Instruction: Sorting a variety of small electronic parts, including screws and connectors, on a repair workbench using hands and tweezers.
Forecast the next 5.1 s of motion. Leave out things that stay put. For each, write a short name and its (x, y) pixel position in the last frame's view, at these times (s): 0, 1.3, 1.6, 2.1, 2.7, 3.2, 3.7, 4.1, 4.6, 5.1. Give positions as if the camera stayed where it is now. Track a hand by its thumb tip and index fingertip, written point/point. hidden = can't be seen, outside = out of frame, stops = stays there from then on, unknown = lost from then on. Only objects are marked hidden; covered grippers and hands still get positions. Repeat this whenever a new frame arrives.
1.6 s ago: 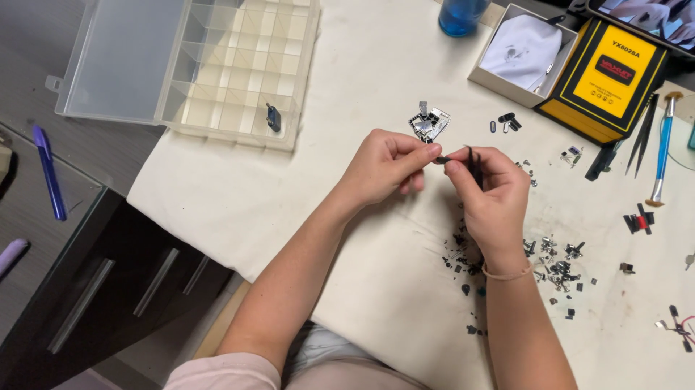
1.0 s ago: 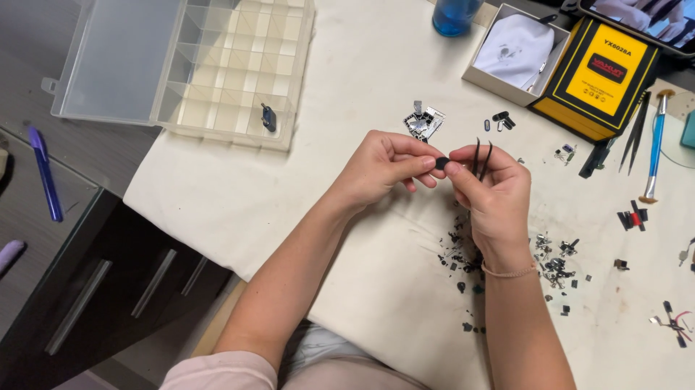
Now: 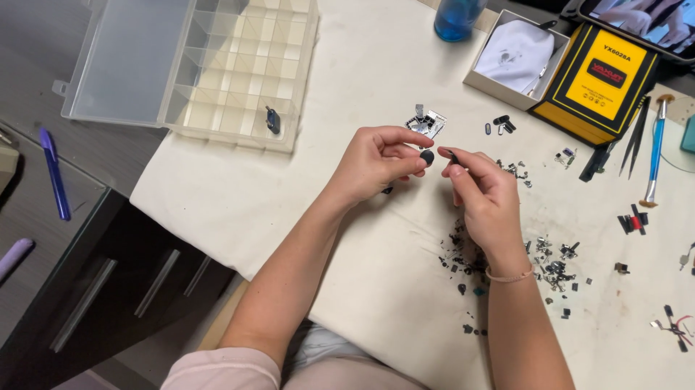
black curved tweezers: (457, 161) (417, 187) (498, 188) (534, 246) (520, 247) (514, 248) (512, 248) (512, 246) (576, 178) (575, 174)
small round black part: (427, 157) (392, 183) stops
left hand: (422, 167)/(430, 143) (336, 84)/(371, 105) (320, 86)/(370, 103) (372, 124)/(396, 123) (381, 130)/(398, 130) (383, 131)/(400, 133) stops
right hand: (456, 168)/(443, 150) (414, 189)/(401, 167) (488, 188)/(485, 165) (518, 241)/(517, 227) (508, 242)/(505, 230) (501, 240)/(499, 229) (500, 240)/(497, 230) (501, 238)/(496, 230) (575, 187)/(579, 176) (574, 178)/(577, 169)

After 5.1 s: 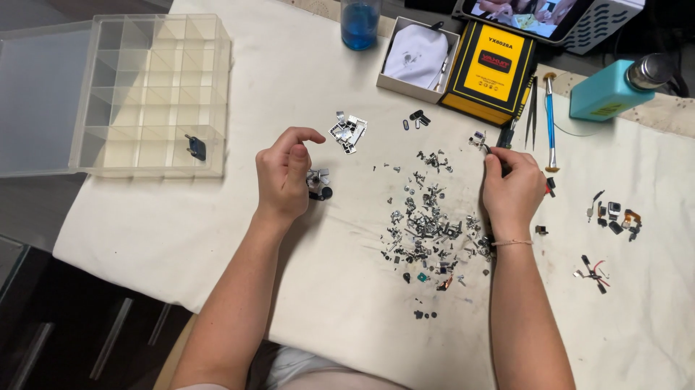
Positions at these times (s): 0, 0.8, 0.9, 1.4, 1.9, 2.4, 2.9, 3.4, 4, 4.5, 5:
black curved tweezers: (493, 155) (521, 160) (516, 160) (478, 172) (470, 173) (461, 172) (470, 171) (468, 164) (426, 187) (431, 189) (436, 187)
left hand: (300, 145)/(321, 145) (307, 143)/(328, 145) (307, 144)/(328, 146) (306, 143)/(327, 145) (309, 147)/(327, 145) (311, 147)/(327, 147) (313, 147)/(329, 147) (318, 150)/(332, 150) (406, 194)/(407, 188) (398, 182)/(408, 187) (391, 177)/(408, 190)
right hand: (493, 158)/(494, 150) (510, 161)/(527, 151) (507, 164)/(519, 153) (475, 170)/(472, 157) (467, 172)/(463, 161) (460, 171)/(456, 163) (468, 169)/(463, 161) (475, 171)/(472, 159) (429, 190)/(427, 181) (436, 191)/(433, 183) (442, 189)/(438, 181)

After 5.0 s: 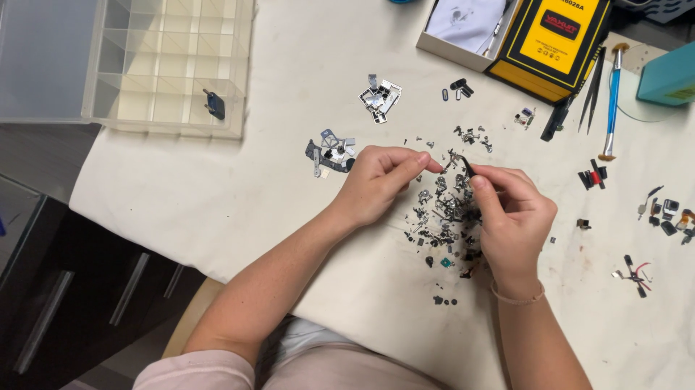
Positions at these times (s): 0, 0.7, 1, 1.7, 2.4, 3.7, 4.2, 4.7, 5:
black curved tweezers: (470, 171) (549, 135) (546, 134) (515, 156) (524, 148) (522, 152) (521, 153) (497, 161) (497, 162)
left hand: (423, 157)/(441, 173) (408, 147)/(418, 169) (406, 144)/(417, 166) (372, 119)/(395, 153) (421, 154)/(418, 144) (480, 219)/(466, 148) (477, 221)/(465, 156) (402, 159)/(403, 139) (384, 154)/(402, 138)
right hand: (477, 174)/(474, 165) (558, 143)/(554, 134) (554, 143)/(554, 133) (513, 153)/(511, 138) (522, 148)/(522, 132) (521, 151)/(513, 139) (520, 149)/(514, 138) (497, 162)/(495, 149) (494, 160)/(492, 145)

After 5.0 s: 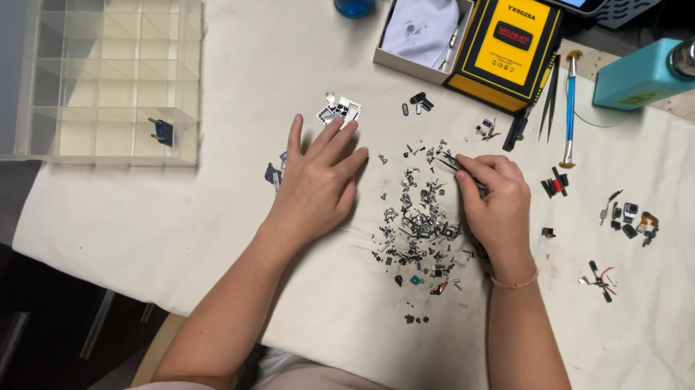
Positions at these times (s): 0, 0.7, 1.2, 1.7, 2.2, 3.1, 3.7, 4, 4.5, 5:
black curved tweezers: (465, 173) (449, 182) (484, 191) (439, 216) (435, 212) (430, 209) (432, 211) (480, 172) (513, 152) (531, 230)
left hand: (348, 174)/(366, 155) (353, 185)/(375, 165) (359, 188)/(357, 199) (378, 203)/(400, 194) (374, 193)/(393, 182) (373, 195)/(394, 183) (373, 195)/(394, 183) (380, 190)/(393, 186) (393, 193)/(391, 190) (423, 235)/(426, 195)
right hand: (462, 172)/(459, 156) (450, 182)/(444, 171) (482, 192)/(478, 182) (444, 219)/(435, 211) (446, 216)/(438, 208) (441, 212)/(432, 207) (444, 212)/(435, 209) (486, 177)/(480, 169) (514, 155)/(511, 144) (530, 229)/(530, 209)

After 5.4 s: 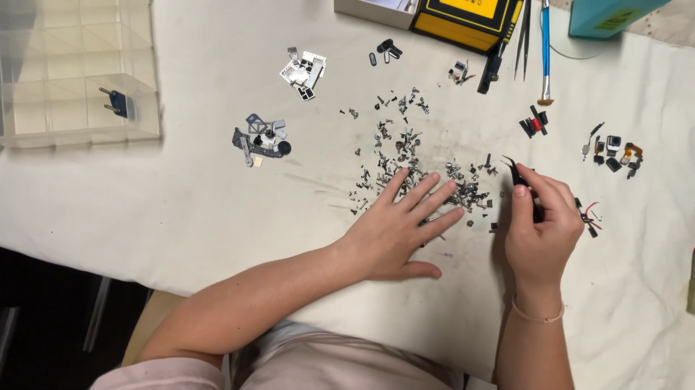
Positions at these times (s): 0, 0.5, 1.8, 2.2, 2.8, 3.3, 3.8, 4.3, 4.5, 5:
black curved tweezers: (521, 182) (509, 190) (368, 149) (302, 130) (429, 169) (410, 190) (427, 226) (421, 224) (422, 220) (402, 180)
small teal square part: (393, 226) (393, 226) (393, 226) (393, 226) (393, 226) (393, 226) (393, 226) (393, 226) (384, 215) (369, 171)
left hand: (440, 278)/(464, 210) (429, 295)/(459, 193) (429, 317)/(409, 298) (423, 313)/(400, 297) (378, 201)/(380, 217) (343, 128)/(329, 154) (348, 132)/(330, 156) (350, 134)/(339, 161) (352, 134)/(341, 161) (365, 243)/(339, 237)
right hand: (525, 186)/(522, 168) (509, 192)/(504, 174) (374, 156)/(368, 143) (312, 137)/(302, 127) (425, 165)/(419, 148) (408, 189)/(396, 179) (433, 231)/(421, 222) (423, 223)/(410, 219) (423, 222)/(411, 217) (404, 179)/(396, 170)

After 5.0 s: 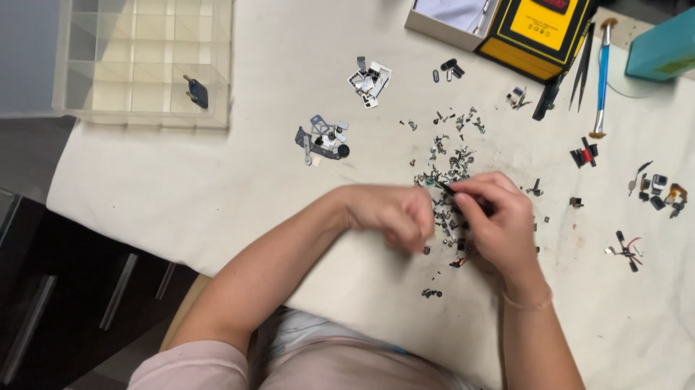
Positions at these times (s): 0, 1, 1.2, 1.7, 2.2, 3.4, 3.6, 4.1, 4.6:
black curved tweezers: (456, 194) (503, 213) (480, 220) (470, 217) (471, 182) (477, 227) (476, 227) (478, 214) (455, 148)
small teal square part: (431, 182) (337, 146) stops
left hand: (423, 251)/(398, 243) (419, 148)/(391, 163) (422, 154)/(395, 168) (423, 157)/(398, 169) (416, 282)/(390, 267) (404, 173)/(391, 189) (404, 174)/(390, 189) (408, 180)/(392, 188) (410, 179)/(396, 190)
right hand: (457, 192)/(451, 183) (488, 213)/(487, 199) (473, 225)/(468, 211) (464, 220)/(457, 214) (461, 181)/(459, 172) (469, 229)/(466, 219) (469, 227)/(466, 218) (468, 218)/(465, 213) (444, 145)/(444, 138)

